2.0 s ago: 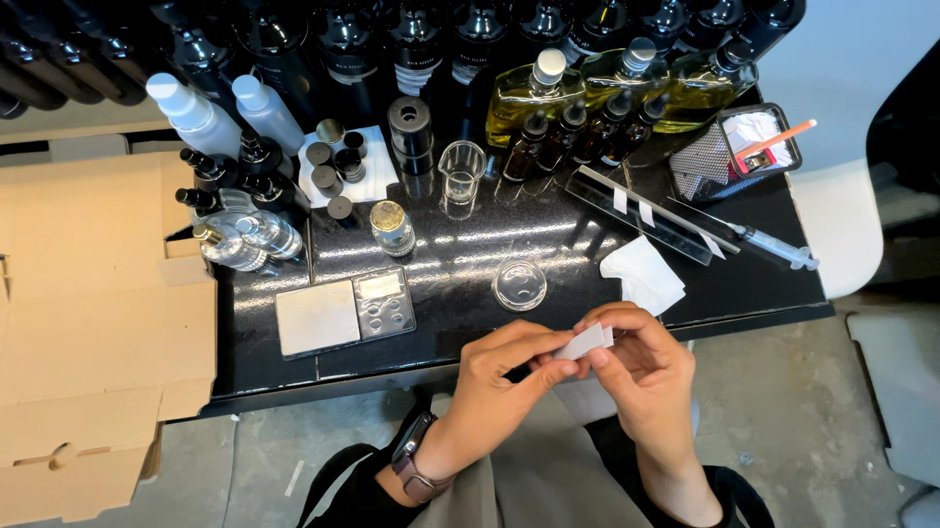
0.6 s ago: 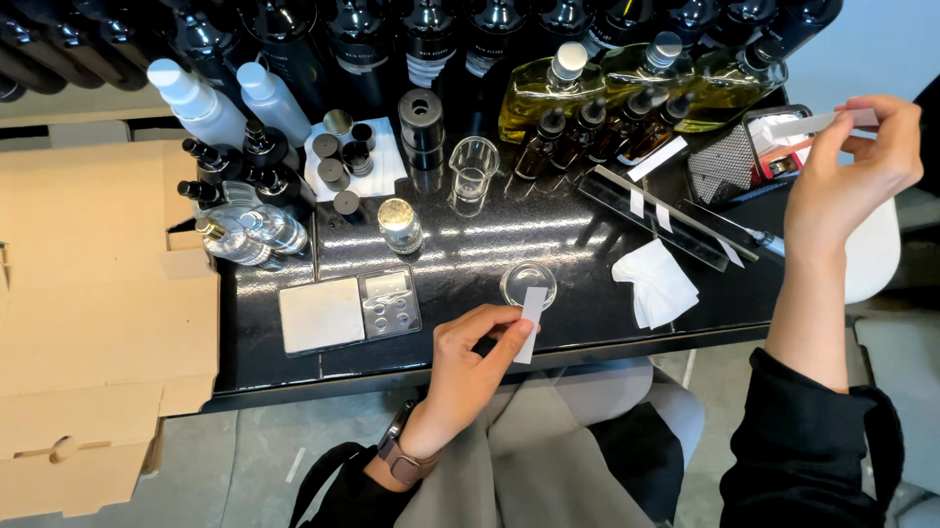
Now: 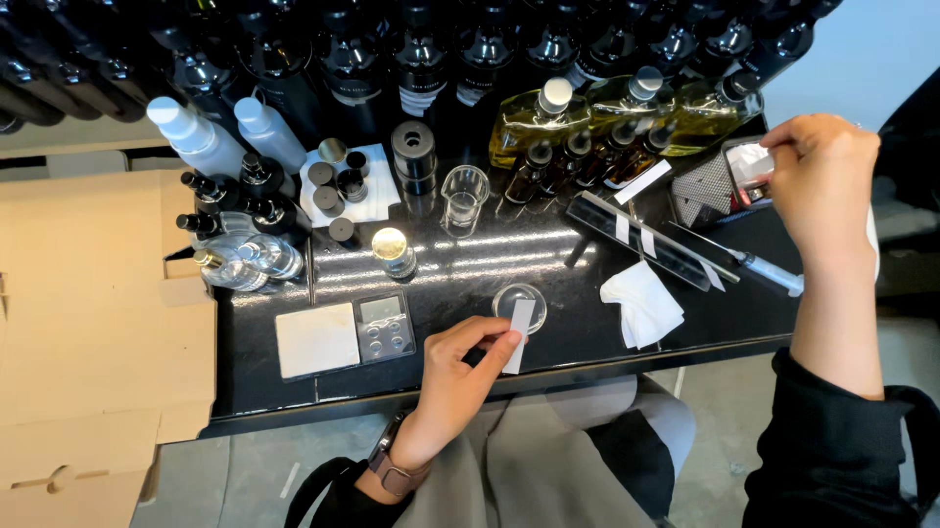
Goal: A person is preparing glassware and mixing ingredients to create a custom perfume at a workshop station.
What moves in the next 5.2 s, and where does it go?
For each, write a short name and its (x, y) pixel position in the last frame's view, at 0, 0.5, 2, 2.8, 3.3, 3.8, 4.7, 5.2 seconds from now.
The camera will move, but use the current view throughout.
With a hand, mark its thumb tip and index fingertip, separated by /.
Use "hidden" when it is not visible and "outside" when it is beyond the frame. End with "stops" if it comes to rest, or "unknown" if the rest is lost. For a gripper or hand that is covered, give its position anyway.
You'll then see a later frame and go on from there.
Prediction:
white paper test strip: (517, 336) (535, 326) (520, 311) (525, 323) (515, 321) (517, 321) (552, 314) (571, 304)
white paper test strip: (642, 182) (628, 195) (785, 134) (749, 164) (772, 161) (771, 173) hidden hidden
left hand: (514, 336)/(518, 336) (533, 326)/(536, 324) (517, 314)/(522, 311) (521, 325)/(525, 324) (510, 323)/(515, 319) (513, 324)/(517, 319) (547, 320)/(540, 299) (537, 347)/(512, 269)
right hand: (791, 151)/(762, 152) (661, 193)/(645, 188) (788, 137)/(767, 132) (764, 176)/(758, 133) (802, 165)/(797, 140) (813, 159)/(798, 145) (562, 324)/(570, 321) (586, 319)/(583, 308)

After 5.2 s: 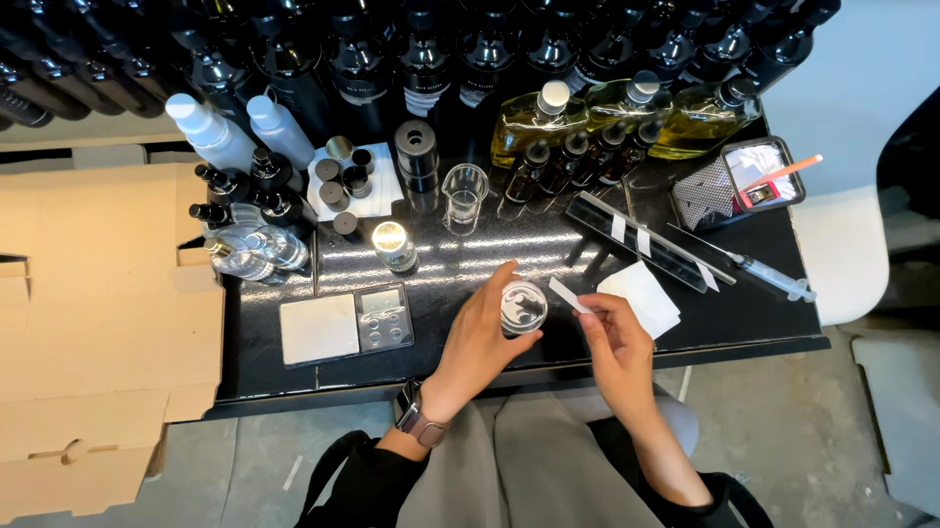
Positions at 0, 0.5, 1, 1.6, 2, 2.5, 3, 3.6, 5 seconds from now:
clear glass beaker: (521, 308) (532, 327) (544, 347) (546, 356) (550, 368) (546, 358) (546, 359) (553, 372) (549, 357)
white paper test strip: (571, 298) (561, 327) (556, 332) (569, 359) (547, 379) (544, 380) (554, 382) (554, 385) (552, 351)
left hand: (537, 339)/(514, 262) (552, 357)/(530, 287) (565, 384)/(529, 316) (569, 396)/(525, 345) (569, 412)/(527, 333) (561, 399)/(517, 343) (565, 398)/(521, 347) (570, 420)/(540, 331) (569, 393)/(526, 342)
right hand: (586, 312)/(583, 302) (581, 343)/(567, 330) (581, 356)/(563, 341) (592, 370)/(573, 361) (590, 384)/(564, 377) (585, 383)/(558, 373) (584, 382)/(560, 373) (593, 385)/(569, 382) (577, 378)/(561, 362)

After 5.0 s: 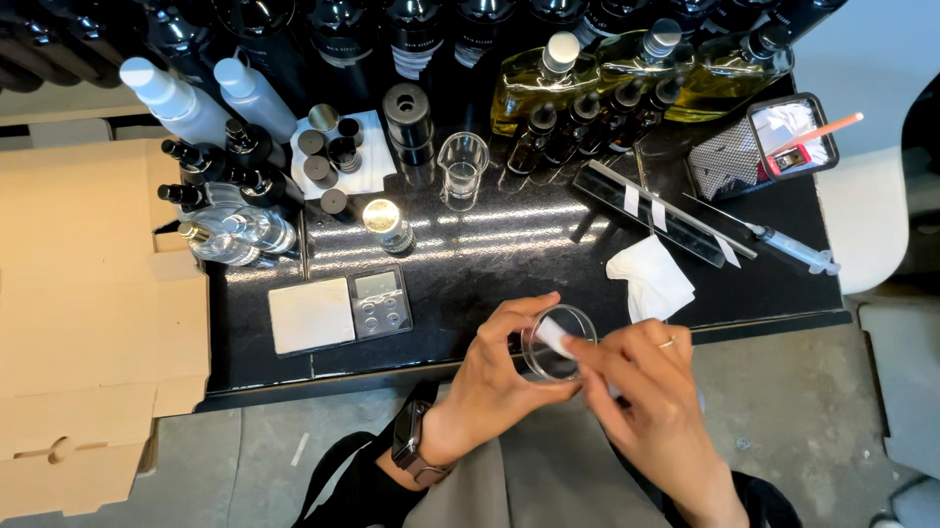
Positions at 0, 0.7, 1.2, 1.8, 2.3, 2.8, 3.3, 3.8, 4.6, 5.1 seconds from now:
clear glass beaker: (555, 345) (568, 350) (564, 342) (569, 350) (570, 353) (577, 349) (576, 355) (579, 365) (587, 377) (577, 368)
white paper test strip: (558, 339) (590, 363) (590, 341) (585, 390) (626, 356) (599, 345) (587, 354) (590, 357) (596, 355) (589, 368)
left hand: (577, 381)/(531, 329) (596, 398)/(533, 331) (593, 387)/(528, 321) (600, 400)/(528, 328) (602, 400)/(535, 334) (600, 394)/(570, 331) (597, 402)/(555, 342) (600, 414)/(571, 352) (600, 435)/(549, 339) (600, 415)/(546, 340)
right hand: (586, 367)/(569, 351) (624, 370)/(599, 356) (618, 360)/(595, 345) (624, 397)/(602, 380) (655, 379)/(645, 355) (635, 369)/(614, 366) (631, 398)/(598, 371) (642, 398)/(604, 374) (649, 401)/(606, 383) (645, 401)/(605, 383)

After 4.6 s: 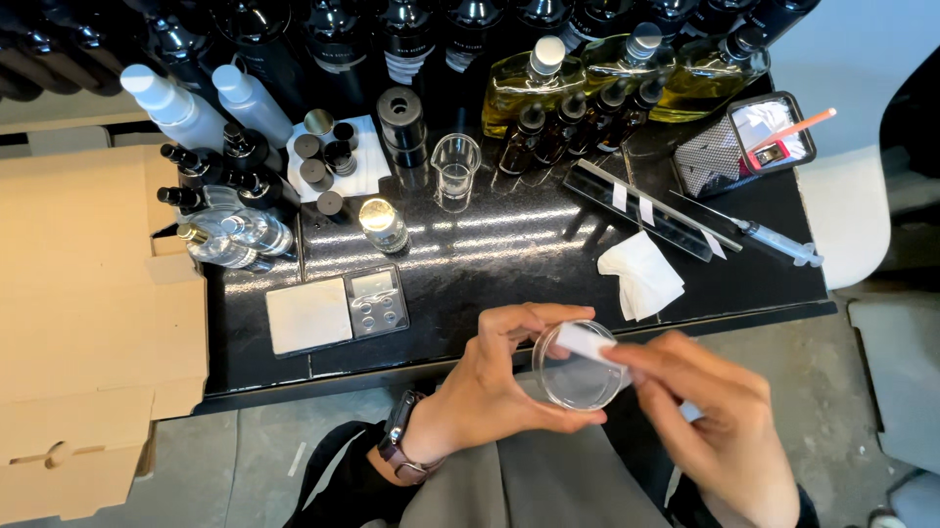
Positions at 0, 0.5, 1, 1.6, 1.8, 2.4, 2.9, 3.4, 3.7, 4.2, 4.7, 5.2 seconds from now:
clear glass beaker: (580, 364) (571, 355) (576, 365) (575, 359) (569, 356) (565, 348) (575, 360) (574, 353) (575, 352) (569, 346) (563, 349) (560, 340)
white paper test strip: (589, 343) (582, 356) (570, 381) (591, 340) (576, 362) (589, 338) (578, 349) (586, 369) (591, 362) (584, 377) (604, 367) (595, 342)
left hand: (595, 420)/(543, 327) (595, 402)/(539, 328) (592, 413)/(548, 333) (594, 412)/(547, 330) (595, 400)/(540, 333) (592, 384)/(536, 343) (596, 406)/(548, 335) (594, 401)/(547, 320) (594, 393)/(550, 329) (587, 392)/(544, 329) (589, 399)/(543, 305) (583, 377)/(543, 329)
right hand: (641, 386)/(600, 369) (637, 385)/(599, 370) (629, 396)/(590, 381) (633, 376)/(597, 363) (629, 381)/(597, 365) (627, 375)/(594, 355) (632, 378)/(601, 360) (638, 375)/(593, 364) (637, 371)/(593, 361) (635, 379)/(592, 367) (652, 369)/(607, 364) (621, 359)/(592, 350)

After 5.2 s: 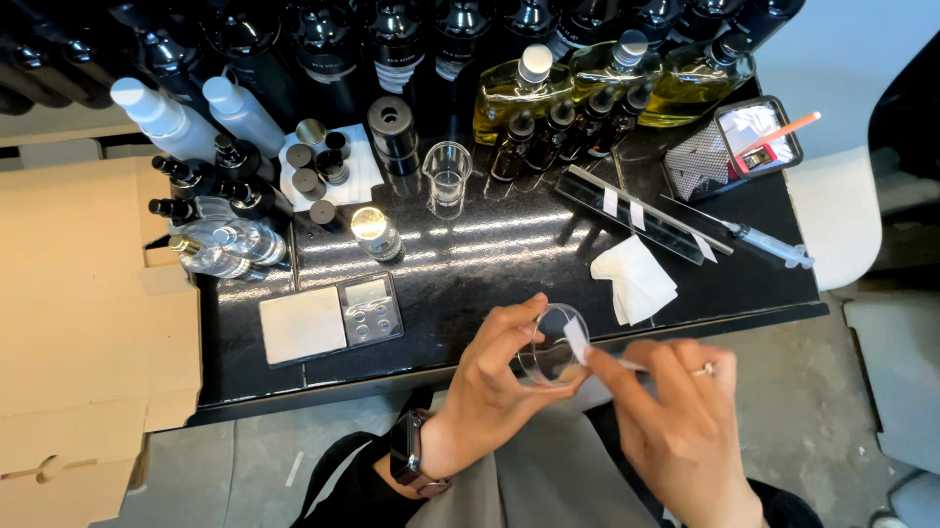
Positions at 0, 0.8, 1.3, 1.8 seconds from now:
clear glass beaker: (552, 346) (557, 348) (564, 363) (569, 370)
left hand: (576, 383)/(535, 335) (584, 385)/(542, 337) (581, 411)/(561, 326) (587, 419)/(571, 326)
right hand: (613, 364)/(583, 356) (620, 362)/(595, 358) (622, 372)/(593, 363) (625, 383)/(593, 372)

